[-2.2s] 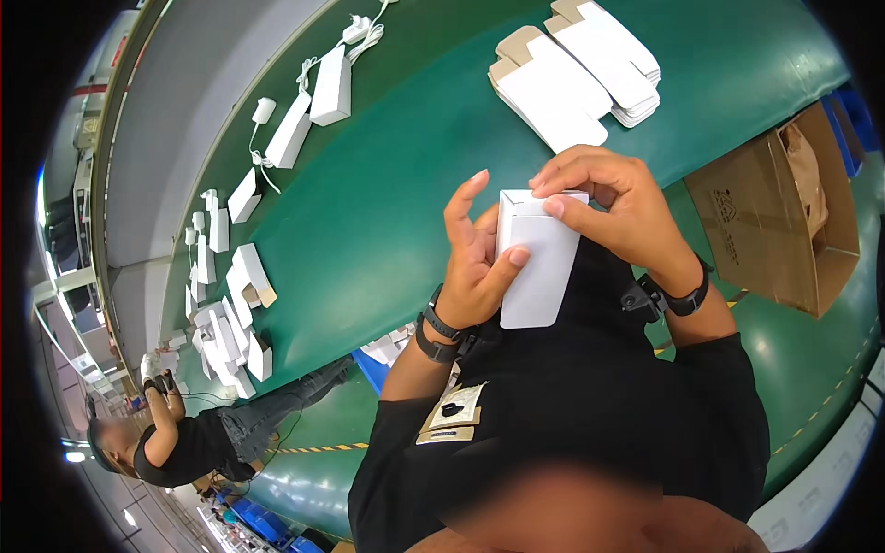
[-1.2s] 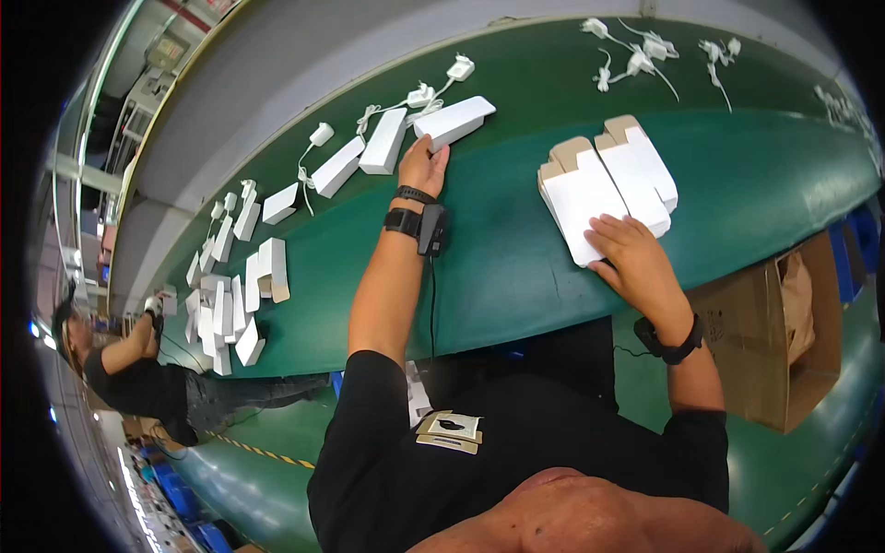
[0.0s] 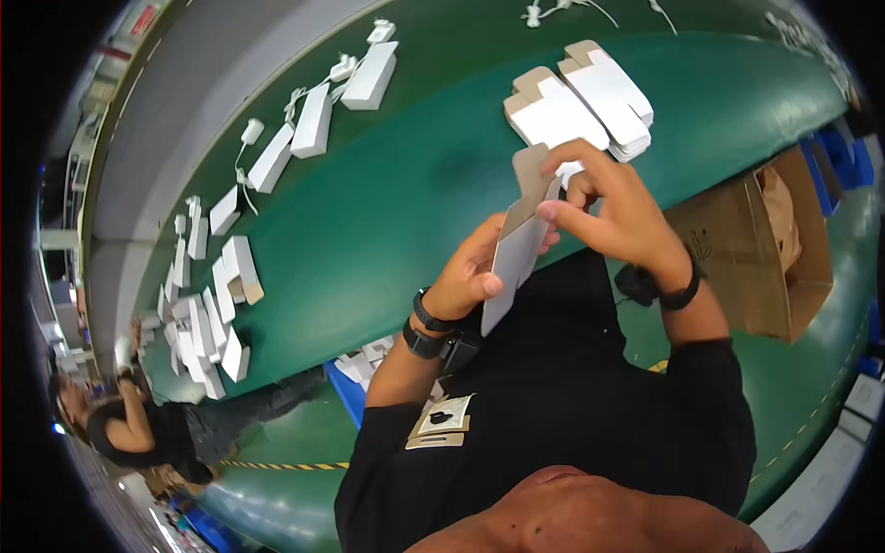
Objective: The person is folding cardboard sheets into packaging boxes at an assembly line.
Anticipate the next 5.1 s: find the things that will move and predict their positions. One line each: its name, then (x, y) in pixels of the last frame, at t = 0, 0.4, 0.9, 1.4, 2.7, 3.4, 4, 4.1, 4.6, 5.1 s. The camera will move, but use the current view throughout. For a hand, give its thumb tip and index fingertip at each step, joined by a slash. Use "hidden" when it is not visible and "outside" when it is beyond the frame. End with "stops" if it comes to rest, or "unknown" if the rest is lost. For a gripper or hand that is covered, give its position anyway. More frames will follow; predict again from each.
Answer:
white cardboard box: (520, 238) (536, 233) (554, 242) (563, 239) (431, 82) (341, 95) stops
white cardboard box: (608, 94) (608, 94) (608, 94) (608, 94) (634, 73) (494, 180) (493, 305) (491, 314) (492, 274) (506, 270)
left hand: (492, 275)/(531, 207) (519, 231)/(495, 164) (543, 241)/(500, 170) (544, 241)/(530, 184) (401, 66)/(392, 72) (468, 205)/(515, 154) (482, 286)/(468, 221) (481, 288)/(474, 234) (488, 265)/(442, 197) (507, 273)/(456, 193)
right hand: (553, 219)/(554, 185) (564, 207)/(554, 159) (570, 216)/(561, 203) (573, 211)/(563, 200) (646, 134)/(645, 108) (548, 240)/(543, 214) (527, 259)/(514, 234) (520, 269)/(505, 256) (512, 243)/(503, 221) (527, 226)/(521, 210)

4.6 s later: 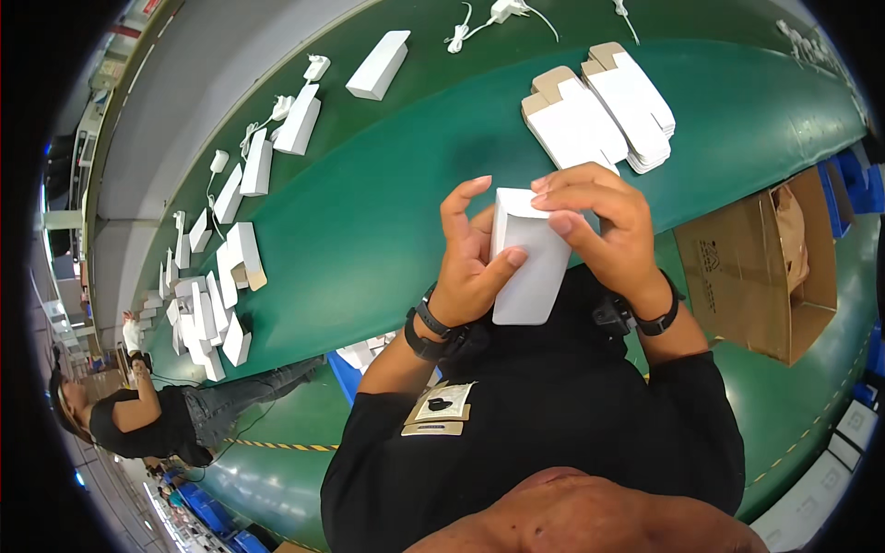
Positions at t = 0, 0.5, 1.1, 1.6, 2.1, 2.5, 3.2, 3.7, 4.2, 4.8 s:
white cardboard box: (530, 256) (546, 251) (572, 222) (402, 97) (362, 133) stops
white cardboard box: (631, 101) (631, 101) (631, 101) (634, 122) (549, 176) (551, 323) (536, 284) (555, 215) (554, 189) (554, 172)
left hand: (523, 247)/(480, 174) (541, 257)/(497, 171) (551, 204)/(550, 167) (378, 100)/(367, 104) (469, 191)/(478, 149) (533, 360)/(575, 276) (535, 254)/(527, 207) (538, 225)/(509, 157) (534, 207)/(529, 158) (524, 177)/(528, 148)
right hand: (552, 225)/(544, 203) (568, 210)/(563, 193) (591, 200)/(579, 178) (659, 197)/(654, 162) (626, 266)/(619, 238) (590, 289)/(591, 270) (575, 235)/(578, 208) (564, 195)/(559, 180) (571, 184)/(554, 169) (572, 187)/(569, 161)

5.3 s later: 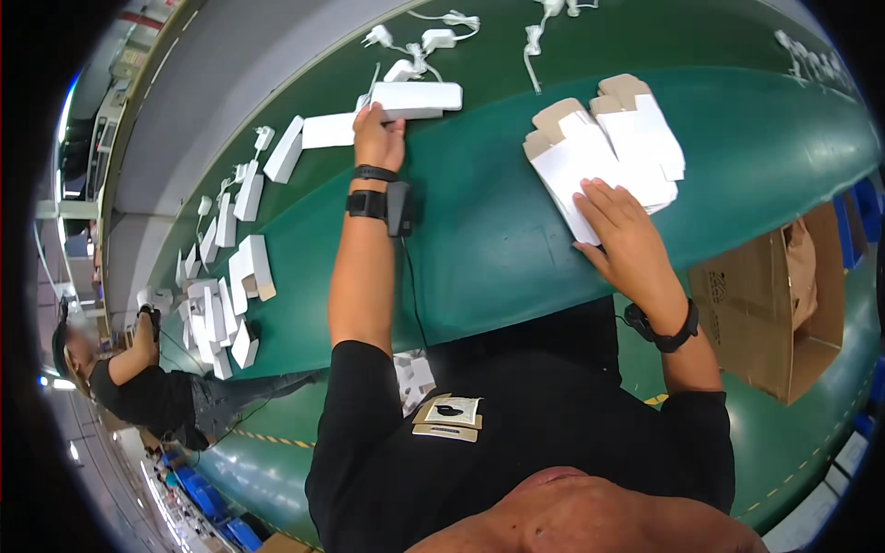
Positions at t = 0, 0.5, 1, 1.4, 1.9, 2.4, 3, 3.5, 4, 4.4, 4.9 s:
white cardboard box: (412, 98) (380, 108) stops
white cardboard box: (574, 173) (530, 198) (558, 336) (557, 373) (531, 308) (548, 266) (438, 52) stops
white cardboard box: hidden hidden hidden hidden (594, 160) (594, 160) (588, 173) (502, 225) (538, 273) (545, 267) (566, 237)
left hand: (379, 102)/(379, 98) (474, 216)/(507, 185) (555, 370)/(577, 272) (563, 349)/(572, 299) (537, 291)/(518, 210) (524, 244)/(534, 210) (411, 94)/(412, 92) (455, 244)/(531, 195) (528, 261)/(516, 192) (534, 247)/(512, 188) (552, 246)/(534, 182)
right hand: (591, 244)/(587, 196) (577, 264)/(570, 248) (603, 319)/(612, 298) (606, 326)/(601, 299) (569, 257)/(560, 239) (574, 258)/(558, 219) (631, 238)/(614, 203) (544, 284)/(540, 252) (579, 235)/(575, 201) (576, 236)/(573, 208) (582, 214)/(571, 205)

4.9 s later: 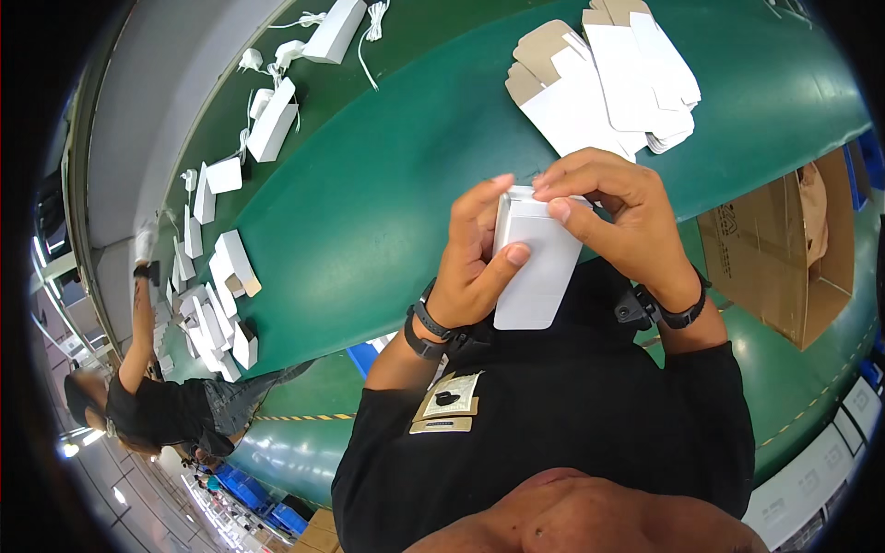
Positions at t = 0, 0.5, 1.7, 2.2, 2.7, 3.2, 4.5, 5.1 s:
white cardboard box: (536, 260) (470, 142) (349, 34) stops
white cardboard box: (640, 69) (648, 70) (536, 237) (529, 254) (545, 246) (546, 249) (324, 42) (324, 42)
white cardboard box: hidden hidden hidden (588, 88) (588, 88) (588, 88) (580, 137) (505, 297)
left hand: (527, 250)/(495, 171) (430, 110)/(417, 93) (513, 334)/(554, 200) (520, 238)/(490, 158) (550, 235)/(493, 135) (549, 231)/(516, 155) (337, 81)/(340, 75) (475, 348)/(532, 231)
right hand: (560, 210)/(545, 198) (651, 156)/(635, 99) (575, 268)/(592, 226) (569, 228)/(554, 193) (568, 200)/(570, 182) (576, 196)/(567, 182) (634, 220)/(609, 187) (565, 334)/(559, 246)

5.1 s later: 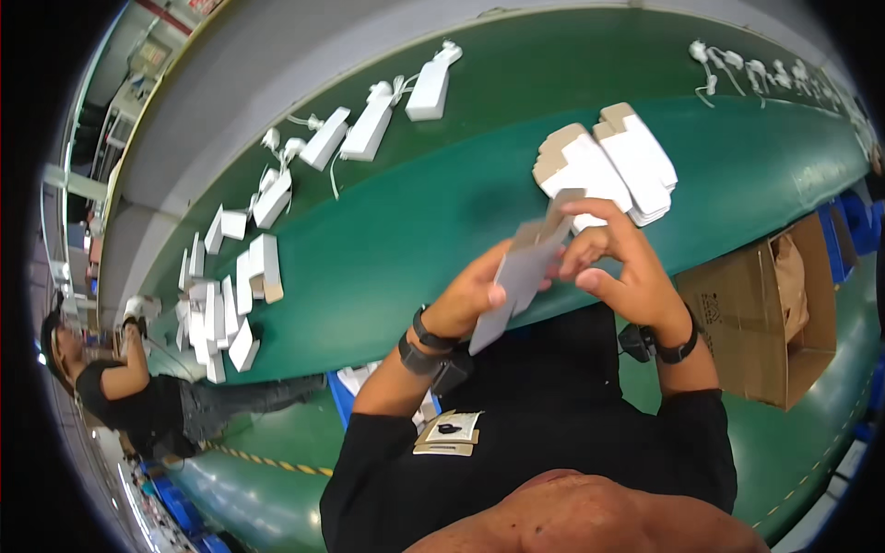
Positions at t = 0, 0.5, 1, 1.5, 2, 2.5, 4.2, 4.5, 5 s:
white cardboard box: (523, 272) (462, 333) (437, 262) (540, 265) (546, 207) (422, 114) stops
white cardboard box: hidden hidden (584, 171) (584, 171) (584, 171) (551, 210) (593, 303) (592, 312) (436, 376)
left hand: (502, 290)/(543, 239) (453, 321)/(456, 277) (423, 242)/(414, 196) (538, 256)/(520, 195) (532, 154)/(527, 141) (342, 147)/(340, 147) (639, 265)/(607, 203) (621, 265)/(607, 218) (339, 388)/(330, 369)
right hand: (568, 283)/(567, 221) (485, 318)/(489, 283) (443, 231)/(439, 214) (557, 223)/(548, 212) (605, 186)/(602, 150) (540, 263)/(508, 236) (652, 234)/(648, 224) (635, 235)/(629, 229) (441, 356)/(428, 324)

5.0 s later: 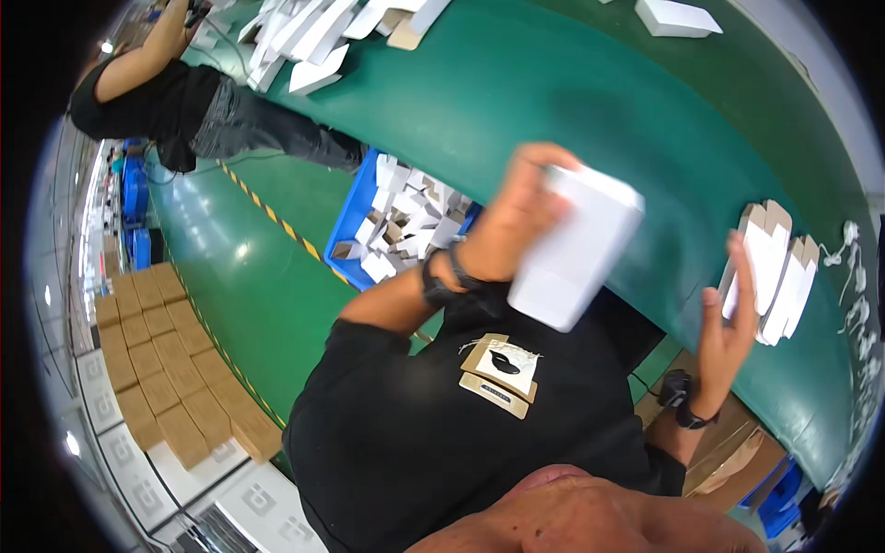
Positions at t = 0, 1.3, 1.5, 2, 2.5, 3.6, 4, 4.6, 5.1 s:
white cardboard box: (758, 263) (833, 354) (816, 330) (798, 341) (793, 346) (337, 201) hidden hidden hidden
white cardboard box blank: hidden (871, 329) (871, 329) (871, 329) (871, 329) (871, 329) (804, 287) (850, 262) (847, 299)
left hand: (563, 206)/(569, 167) (846, 373)/(833, 313) (837, 334)/(839, 252) (805, 325)/(816, 272) (787, 341)/(815, 277) (309, 186)/(308, 179) (311, 194)/(320, 192) (819, 230)/(812, 252) (855, 251)/(839, 274)
right hand: (711, 292)/(733, 251) (834, 374)/(858, 340) (815, 348)/(832, 324) (817, 337)/(829, 321) (814, 342)/(818, 329) (752, 347)/(768, 312) (791, 349)/(794, 337) (822, 310)/(824, 308) (793, 358)/(805, 358)

